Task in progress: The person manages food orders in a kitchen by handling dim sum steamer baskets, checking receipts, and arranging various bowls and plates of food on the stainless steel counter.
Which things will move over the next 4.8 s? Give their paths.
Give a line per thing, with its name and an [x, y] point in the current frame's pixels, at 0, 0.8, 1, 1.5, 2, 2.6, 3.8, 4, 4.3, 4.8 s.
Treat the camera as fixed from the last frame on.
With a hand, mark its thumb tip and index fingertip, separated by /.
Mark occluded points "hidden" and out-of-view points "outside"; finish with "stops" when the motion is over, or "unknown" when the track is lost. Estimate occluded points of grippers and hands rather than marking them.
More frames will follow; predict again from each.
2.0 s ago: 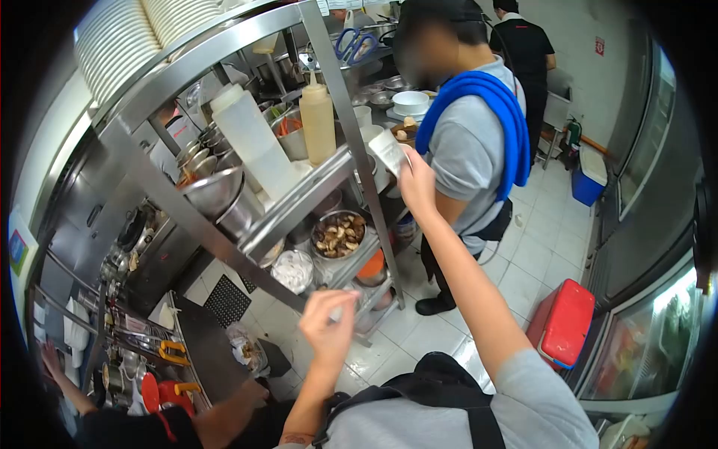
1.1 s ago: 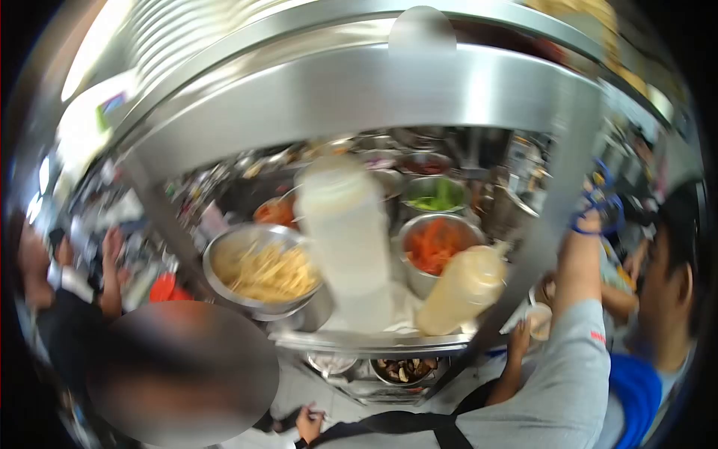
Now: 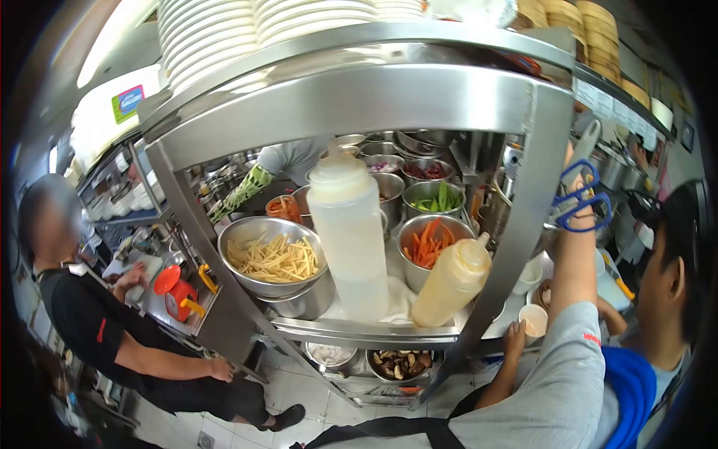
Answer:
blue cleaning cloth: hidden [72, 398] [72, 398] [72, 398] [72, 398] [72, 398] [70, 391] [74, 364] [85, 321] [76, 352]
left hand: [301, 427]/[297, 428] outside outside [149, 434]/[151, 434] [102, 399]/[105, 398] [89, 390]/[90, 391] [77, 400]/[80, 400] [77, 395]/[79, 395] [70, 373]/[72, 373] [66, 363]/[68, 364]
right hand: [545, 104]/[539, 101] [260, 395]/[230, 362] [121, 407]/[134, 405] [108, 378]/[109, 380] [102, 384]/[105, 385] [75, 342]/[79, 343] [69, 387]/[66, 388] [72, 361]/[71, 361] [79, 321]/[81, 319] [73, 349]/[71, 349]

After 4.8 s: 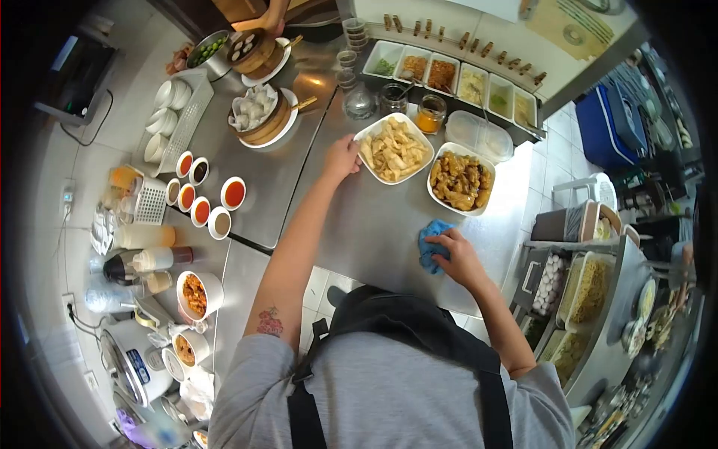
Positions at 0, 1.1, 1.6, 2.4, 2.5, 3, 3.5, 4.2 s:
metal tongs: hidden hidden [170, 427] [169, 427] [163, 431] [146, 435] [343, 253] [467, 201]
left hand: [358, 142]/[360, 142] [182, 418]/[184, 422] [174, 423]/[170, 438] [175, 425]/[164, 430] [165, 430]/[156, 435] [144, 429]/[136, 431] [310, 354]/[306, 354] [386, 268]/[387, 255]
right hand: [437, 256]/[432, 240] [264, 317]/[264, 313] [216, 373]/[213, 369] [223, 382]/[221, 379] [223, 383]/[221, 379] [203, 387]/[204, 382] [344, 292]/[344, 272] [477, 227]/[478, 212]

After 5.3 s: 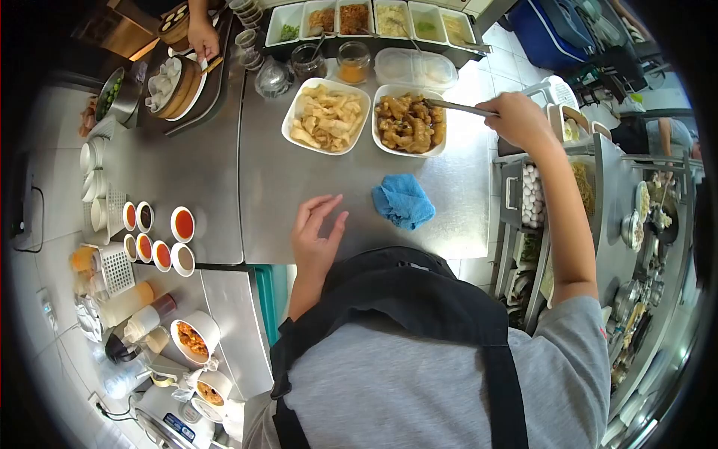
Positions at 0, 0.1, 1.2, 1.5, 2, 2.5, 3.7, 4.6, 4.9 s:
metal tongs: [460, 108] [467, 118] [455, 139] [418, 114] [431, 119] [458, 147] [457, 112] [255, 304] outside
right hand: [494, 121]/[480, 111] [505, 136]/[492, 120] [492, 153]/[475, 134] [458, 120]/[449, 116] [470, 132]/[454, 116] [494, 157]/[480, 142] [495, 122]/[482, 115] [301, 324]/[248, 296] [259, 316]/[222, 302]

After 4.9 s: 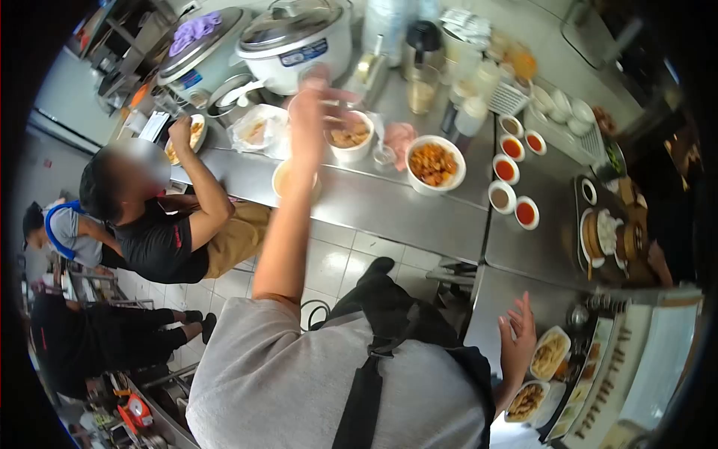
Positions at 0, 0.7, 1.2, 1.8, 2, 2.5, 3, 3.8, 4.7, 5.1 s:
blue cleaning cloth: [490, 400] [490, 400] [490, 400] [490, 400] [490, 400] [490, 400] [490, 400] [490, 400] [499, 424] [500, 432]
square white bowl of brown glazed meat: [526, 401] [526, 401] [526, 401] [526, 401] [526, 401] [526, 401] [526, 401] [528, 410] [488, 424] [490, 423]
metal spoon: hidden hidden [587, 355] [586, 363] [586, 363] [539, 421] [554, 415] hidden hidden hidden
left hand: [314, 89]/[337, 85] [234, 58]/[230, 56] [348, 58]/[335, 41] [544, 302]/[553, 296] [541, 293]/[549, 287] [548, 317]/[554, 314] [515, 398]/[517, 387] [521, 388]/[522, 383] [509, 416]/[510, 411] [520, 418]/[525, 412]
right hand: [504, 321]/[526, 295] [576, 325]/[583, 319] [592, 358]/[589, 362] [588, 375]/[587, 369] [587, 380]/[586, 374] [533, 440]/[533, 434] [543, 436]/[544, 429] [583, 381]/[585, 385] [510, 431]/[510, 430] [511, 440]/[514, 441]

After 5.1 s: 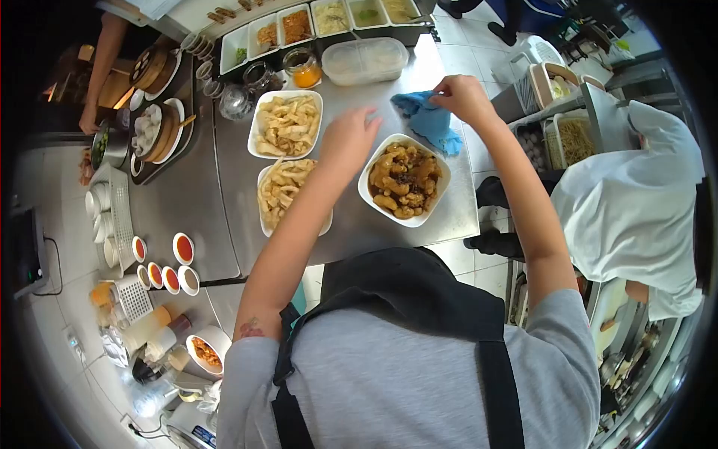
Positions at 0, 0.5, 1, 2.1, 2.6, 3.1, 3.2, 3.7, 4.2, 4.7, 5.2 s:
blue cleaning cloth: [429, 119] [385, 119] [382, 121] [411, 134] [419, 156] [352, 287] [311, 295] [207, 246] [249, 275] [240, 255] [231, 235]
square white bowl of brown glazed meat: [404, 180] [405, 182] [406, 181] [406, 201] [358, 223] [235, 285] [233, 294] [222, 315] [230, 306] [214, 277] [178, 196]
left hand: [380, 130]/[372, 121] [363, 172]/[364, 169] [363, 171]/[363, 169] [368, 183]/[364, 170] [321, 252]/[319, 228] [238, 313]/[237, 304] [237, 320]/[235, 311] [235, 343]/[233, 332] [215, 323]/[211, 316] [203, 307]/[202, 289] [166, 225]/[169, 215]
right hand: [432, 102]/[434, 92] [385, 143]/[382, 139] [398, 140]/[395, 133] [430, 151]/[435, 144] [427, 197]/[421, 195] [352, 292]/[341, 288] [301, 292]/[295, 284] [203, 252]/[199, 239] [236, 276]/[237, 271] [207, 264]/[197, 271] [215, 63]/[216, 57]

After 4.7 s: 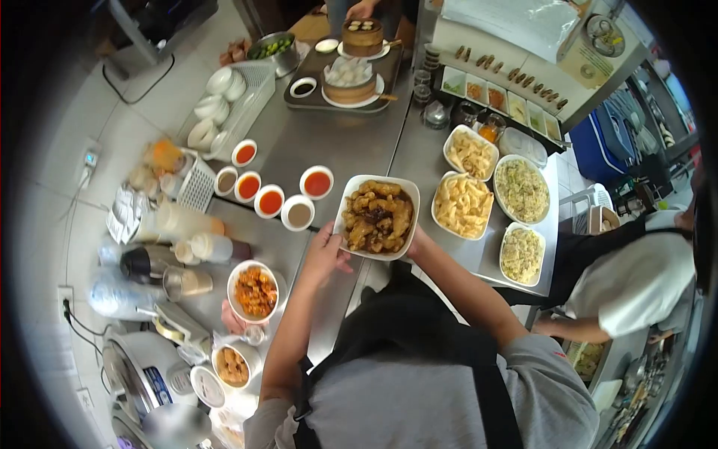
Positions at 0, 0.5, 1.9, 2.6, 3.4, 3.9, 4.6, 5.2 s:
blue cleaning cloth: [385, 222] [390, 200] [372, 208] [375, 208] [385, 197] stops
square white bowl of brown glazed meat: [377, 217] [360, 139] [350, 136] stops
white plastic rice paddle: hidden hidden hidden hidden outside hidden hidden [422, 182]
left hand: [339, 236]/[342, 221] [333, 148]/[333, 146] unknown
right hand: [387, 200]/[368, 199] [467, 83]/[466, 80] [387, 219]/[381, 212] [394, 210]/[382, 200] [393, 198]/[387, 194] [367, 180]/[376, 173] [341, 234]/[332, 232] [493, 245]/[478, 229]

